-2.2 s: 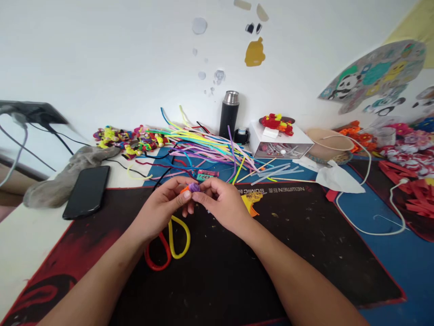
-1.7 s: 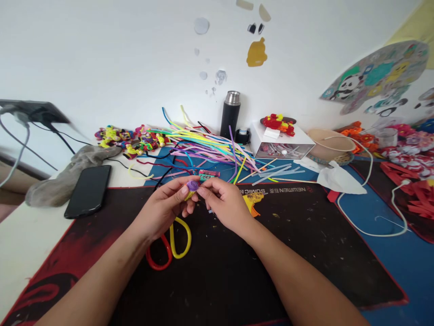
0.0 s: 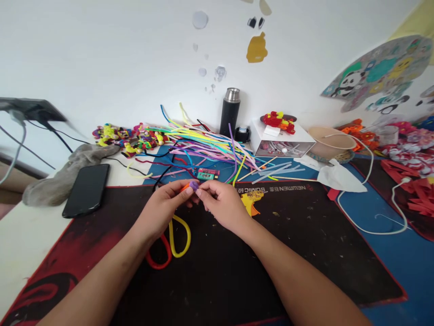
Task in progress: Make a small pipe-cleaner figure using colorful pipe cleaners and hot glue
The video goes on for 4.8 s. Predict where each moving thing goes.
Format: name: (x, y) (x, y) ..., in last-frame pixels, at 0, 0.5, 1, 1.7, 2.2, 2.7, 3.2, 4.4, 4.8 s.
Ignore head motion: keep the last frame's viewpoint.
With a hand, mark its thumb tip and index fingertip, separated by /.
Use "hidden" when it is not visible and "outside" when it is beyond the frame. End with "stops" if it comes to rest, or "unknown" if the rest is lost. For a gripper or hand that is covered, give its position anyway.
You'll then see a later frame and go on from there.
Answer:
left hand: (197, 187)/(200, 185) (196, 187)/(193, 182) (195, 187)/(189, 180) (194, 192)/(194, 184) (195, 193)/(199, 184) (195, 192)/(199, 184) (194, 193)/(199, 185) (197, 193)/(197, 184) (187, 183)/(185, 176)
right hand: (197, 190)/(196, 198) (195, 194)/(185, 190) (192, 196)/(182, 189) (194, 190)/(192, 188) (195, 188)/(196, 188) (195, 191)/(196, 189) (195, 191)/(197, 189) (194, 187)/(194, 186) (197, 183)/(196, 184)

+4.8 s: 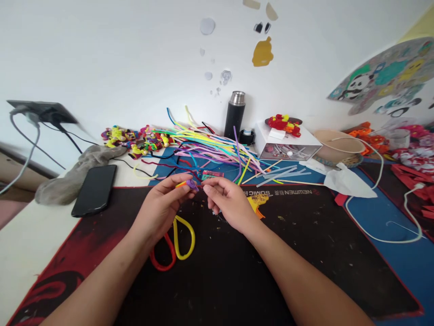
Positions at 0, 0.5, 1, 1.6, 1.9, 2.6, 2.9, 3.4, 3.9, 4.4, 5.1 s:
small purple, yellow and orange pipe-cleaner figure: (191, 186) (191, 186) (195, 188) (195, 188) (196, 187) (197, 189) (198, 189) (199, 192) stops
left hand: (193, 186)/(191, 178) (193, 184)/(190, 178) (200, 188)/(198, 181) (197, 185)/(196, 178) (197, 185)/(196, 179) (198, 185)/(195, 183) (201, 186)/(200, 177) (202, 188)/(198, 187) (203, 191)/(195, 190) (205, 192)/(202, 182) (205, 193)/(201, 185)
right hand: (203, 186)/(201, 187) (198, 192)/(198, 189) (201, 192)/(201, 199) (202, 192)/(199, 199) (201, 193)/(199, 200) (201, 193)/(199, 199) (202, 193)/(200, 199) (202, 192)/(201, 198) (204, 191)/(201, 197) (204, 191)/(202, 197) (208, 188)/(207, 195)

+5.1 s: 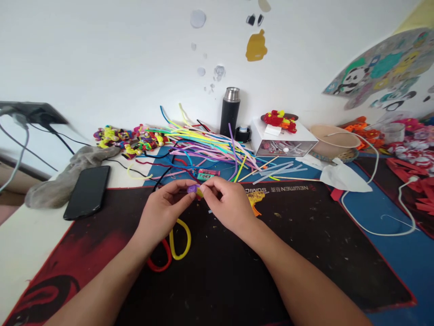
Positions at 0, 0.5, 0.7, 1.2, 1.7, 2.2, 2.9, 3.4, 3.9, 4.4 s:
small purple, yellow and orange pipe-cleaner figure: (195, 191) (196, 192) (197, 192) (195, 189) (195, 190) (194, 187) (190, 186) (188, 184) stops
yellow hot glue gun: (254, 200) (254, 200) (254, 200) (254, 200) (254, 200) (254, 200) (242, 215) (241, 206) (261, 206) (253, 189)
left hand: (199, 192)/(196, 184) (200, 194)/(197, 187) (202, 194)/(199, 188) (198, 189)/(196, 183) (198, 190)/(195, 183) (196, 186)/(193, 179) (190, 186)/(191, 178) (187, 184)/(189, 176) stops
right hand: (203, 187)/(202, 194) (205, 188)/(206, 194) (207, 186)/(208, 193) (206, 185)/(205, 192) (201, 187)/(199, 184) (209, 177)/(206, 179) (245, 203)/(246, 201) (238, 219)/(246, 206) (255, 210)/(268, 208) (264, 198)/(258, 190)

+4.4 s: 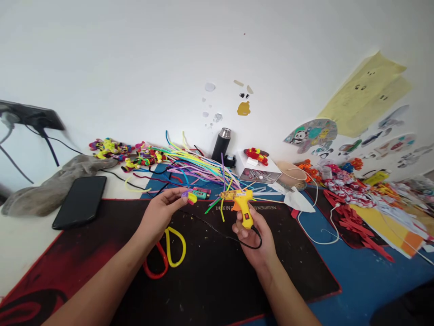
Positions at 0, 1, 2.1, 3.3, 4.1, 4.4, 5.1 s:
small purple, yellow and orange pipe-cleaner figure: (190, 197) (200, 205) (199, 204) (203, 212) (183, 188) (185, 190) (186, 193)
yellow hot glue gun: (241, 202) (208, 187) (206, 184) (212, 191) (225, 192) (218, 197) (216, 199)
left hand: (192, 196)/(188, 190) (197, 203)/(198, 196) (196, 202)/(197, 195) (202, 209)/(203, 202) (182, 188)/(177, 183) (184, 190)/(178, 185) (187, 193)/(182, 188)
right hand: (248, 209)/(243, 204) (217, 194)/(211, 187) (212, 190)/(210, 184) (207, 191)/(206, 199) (217, 193)/(209, 200) (208, 199)/(209, 224) (203, 204)/(210, 227)

